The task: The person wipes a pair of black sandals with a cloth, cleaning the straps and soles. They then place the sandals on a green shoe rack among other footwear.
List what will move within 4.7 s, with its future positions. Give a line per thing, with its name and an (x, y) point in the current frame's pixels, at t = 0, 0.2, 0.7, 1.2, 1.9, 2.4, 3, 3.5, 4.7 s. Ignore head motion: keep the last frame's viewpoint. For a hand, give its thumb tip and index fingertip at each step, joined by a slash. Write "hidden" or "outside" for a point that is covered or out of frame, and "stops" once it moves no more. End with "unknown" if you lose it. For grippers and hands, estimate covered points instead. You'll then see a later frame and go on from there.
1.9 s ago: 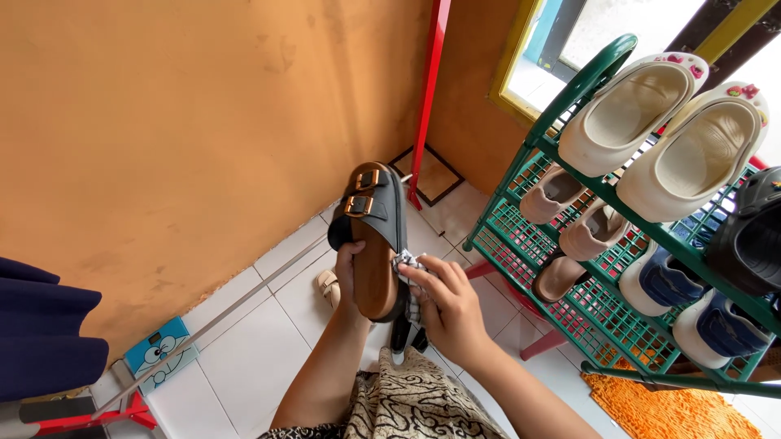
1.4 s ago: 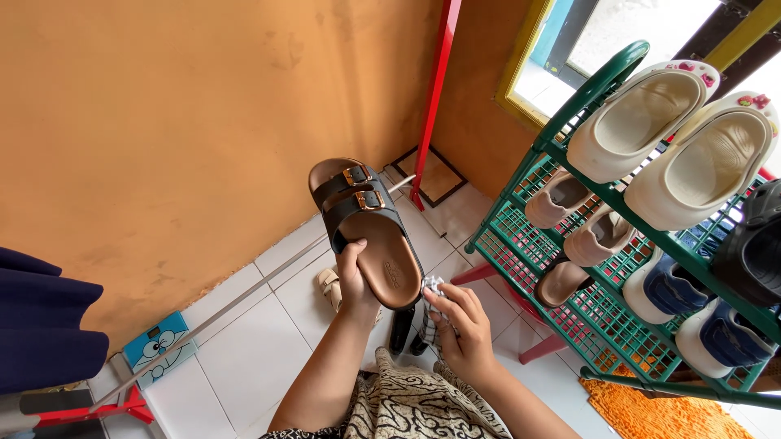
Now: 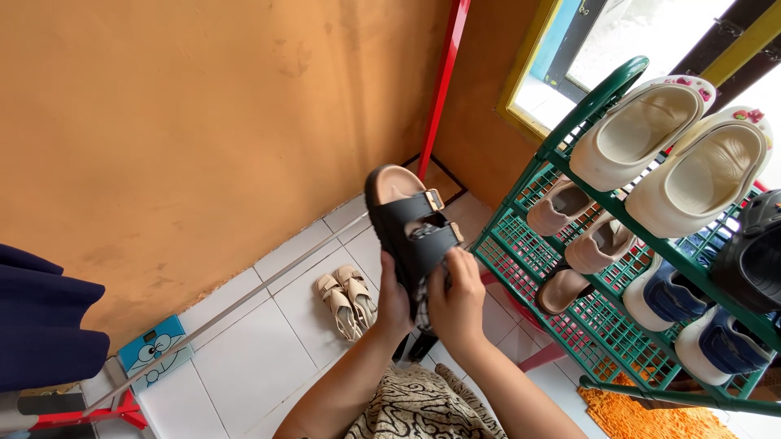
black two-strap buckle sandal: (415, 238) (419, 241) (369, 229) (397, 226) (372, 220) (396, 232) (405, 230) (378, 231) (389, 244)
checkered cloth: (422, 299) (423, 305) (423, 321) (425, 259) (429, 268) (436, 251) (442, 240) (428, 273) (472, 270)
left hand: (386, 251)/(428, 241) (389, 245)/(406, 224) (346, 236)/(337, 208) (398, 248)/(356, 221) (374, 234)/(322, 213) (408, 251)/(363, 213) (424, 255)/(378, 213) (373, 241)/(352, 216) (380, 237)/(379, 220)
right hand: (441, 266)/(437, 251) (439, 272)/(434, 273) (449, 319)/(409, 302) (408, 283)/(410, 255) (440, 297)/(427, 250) (433, 277)/(411, 248) (440, 266)/(427, 226) (442, 305)/(407, 269) (477, 288)/(459, 260)

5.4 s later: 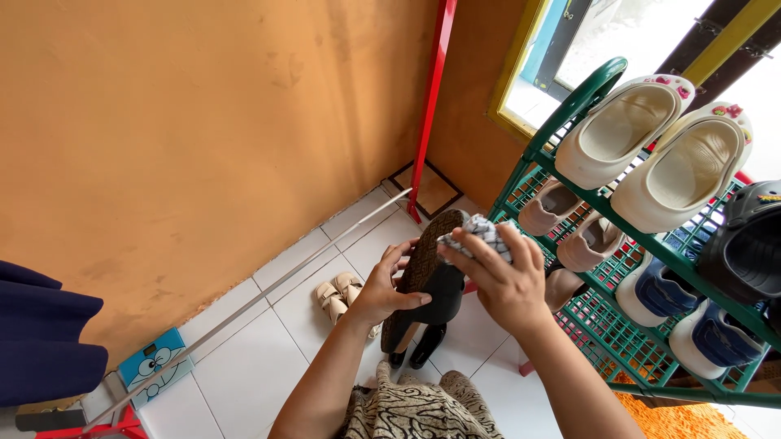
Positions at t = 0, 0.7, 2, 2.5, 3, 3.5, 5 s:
black two-strap buckle sandal: (427, 280) (429, 298) (425, 314) (421, 320) (393, 273) (414, 292) (403, 275)
checkered cloth: (478, 239) (496, 226) (481, 256) (458, 258) (458, 296) (468, 220) (488, 269)
left hand: (431, 303)/(418, 243) (414, 332)/(437, 263) (385, 335)/(440, 273) (374, 337)/(437, 277) (363, 277)/(380, 261) (378, 279)/(379, 288) (361, 270)/(379, 271)
right hand: (480, 257)/(445, 248) (503, 245)/(468, 239) (502, 271)/(461, 263) (476, 280)/(444, 274) (462, 299)/(468, 264) (479, 249)/(453, 230) (489, 284)/(481, 288)

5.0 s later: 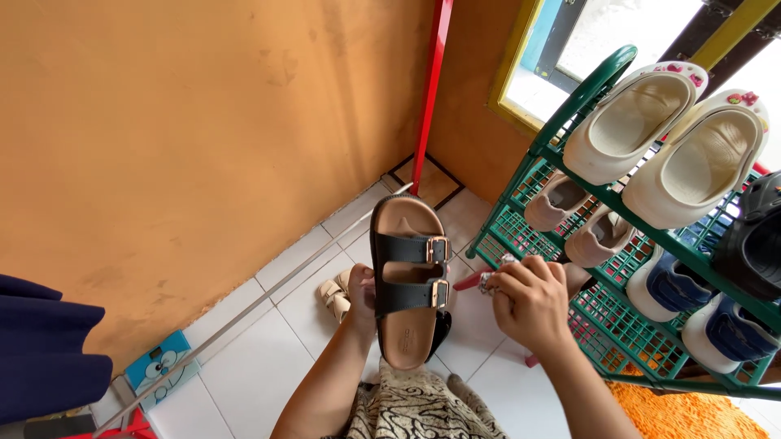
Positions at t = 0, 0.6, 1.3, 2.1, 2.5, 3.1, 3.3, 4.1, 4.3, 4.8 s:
black two-strap buckle sandal: (409, 279) (415, 284) (495, 308) (587, 359) (607, 345) (618, 319) (615, 314) (617, 302) stops
black two-strap buckle sandal: (576, 277) (576, 277) (576, 277) (576, 277) (576, 277) (576, 277) (576, 277) (576, 277) (576, 277) (553, 281)
checkered cloth: (498, 273) (474, 377) (479, 413) outside (557, 434) (584, 386) (589, 370) (590, 368) (598, 385) (541, 342)
left hand: (367, 275)/(385, 276) (378, 281)/(378, 296) (450, 305)/(460, 283) (517, 411)/(525, 357) (543, 397)/(552, 371) (562, 349)/(580, 331) (566, 338)/(582, 320) (575, 312)/(584, 299) (553, 286)/(556, 273) (544, 279)/(526, 269)
right hand: (500, 289)/(491, 293) (437, 349)/(439, 333) (471, 370)/(470, 358) (532, 407)/(527, 400) (557, 391)/(554, 388) (589, 345)/(590, 350) (595, 330)/(599, 338) (604, 341)/(602, 346) (601, 344)/(598, 348) (556, 300)/(552, 305)

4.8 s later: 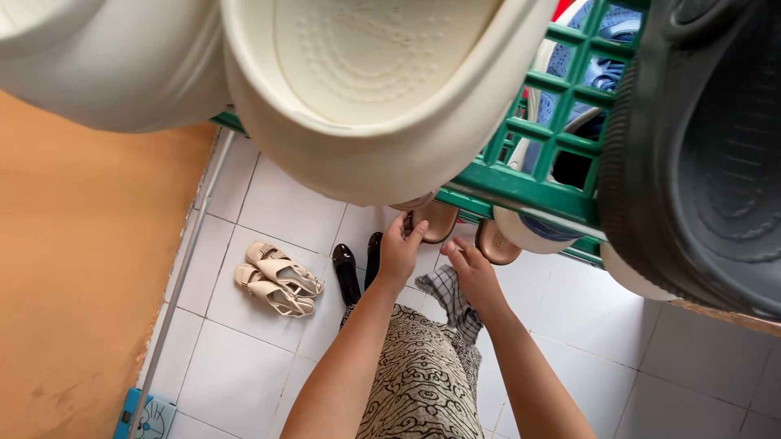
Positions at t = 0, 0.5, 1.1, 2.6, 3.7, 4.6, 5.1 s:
black two-strap buckle sandal: (433, 221) (418, 247) (389, 302) outside outside outside outside
checkered cloth: (449, 299) (434, 325) (399, 391) outside outside outside outside
left hand: (426, 218)/(409, 206) (401, 280)/(383, 261) (376, 365)/(362, 338) (165, 436)/(283, 373) (216, 432)/(309, 384) outside (237, 434)/(304, 399)
right hand: (447, 241)/(454, 237) (414, 285)/(426, 264) (389, 363)/(399, 338) outside/(383, 423) outside outside outside

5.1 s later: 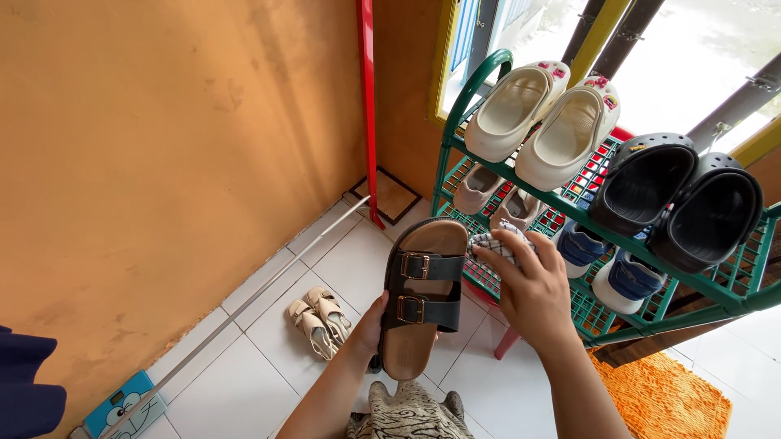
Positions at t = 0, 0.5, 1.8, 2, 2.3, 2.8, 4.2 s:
black two-strap buckle sandal: (422, 298) (424, 301) (425, 305) (436, 312) (435, 318) (431, 311) (419, 332)
checkered cloth: (498, 244) (469, 264) (508, 273) (480, 258) (478, 256) (487, 252) (454, 277)
left hand: (390, 295)/(427, 294) (395, 294)/(431, 292) (392, 296)/(431, 299) (409, 303)/(433, 311) (405, 308)/(431, 304) (403, 302)/(430, 298) (425, 334)/(429, 301)
right hand: (506, 265)/(475, 249) (482, 291)/(450, 279) (526, 292)/(499, 271) (488, 287)/(462, 272) (485, 277)/(456, 269) (504, 276)/(471, 265) (463, 305)/(420, 304)

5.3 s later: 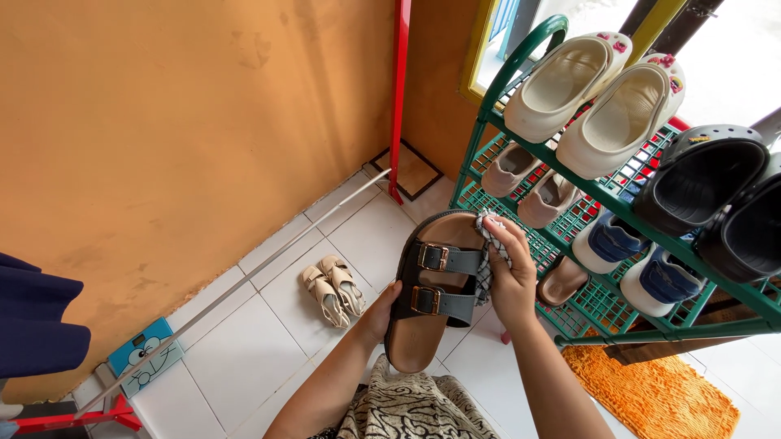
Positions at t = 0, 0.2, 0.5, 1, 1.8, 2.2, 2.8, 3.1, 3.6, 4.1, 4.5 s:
black two-strap buckle sandal: (437, 290) (430, 287) (427, 279) (390, 258) (380, 258) (405, 269) (390, 258) (403, 258) (367, 241) (390, 244) (401, 246)
checkered cloth: (489, 250) (482, 257) (471, 271) (437, 292) (417, 273) (451, 236) (432, 269) (447, 246) (430, 312) (405, 261) (450, 281)
left hand: (402, 280)/(429, 284) (401, 276)/(435, 288) (394, 264)/(421, 280) (363, 248)/(405, 250) (340, 279)/(380, 278) (330, 295)/(371, 292) (359, 239)/(405, 235) (358, 240)/(404, 236) (339, 239)/(391, 228) (362, 249)/(406, 237) (375, 247)/(407, 248)
right hand: (492, 245)/(488, 221) (483, 250)/(482, 226) (471, 263)/(473, 237) (460, 308)/(417, 285) (427, 298)/(401, 277) (453, 232)/(447, 204) (444, 287)/(423, 268) (454, 247)/(445, 219) (431, 317)/(412, 292) (404, 283)/(405, 260) (402, 272)/(408, 265)

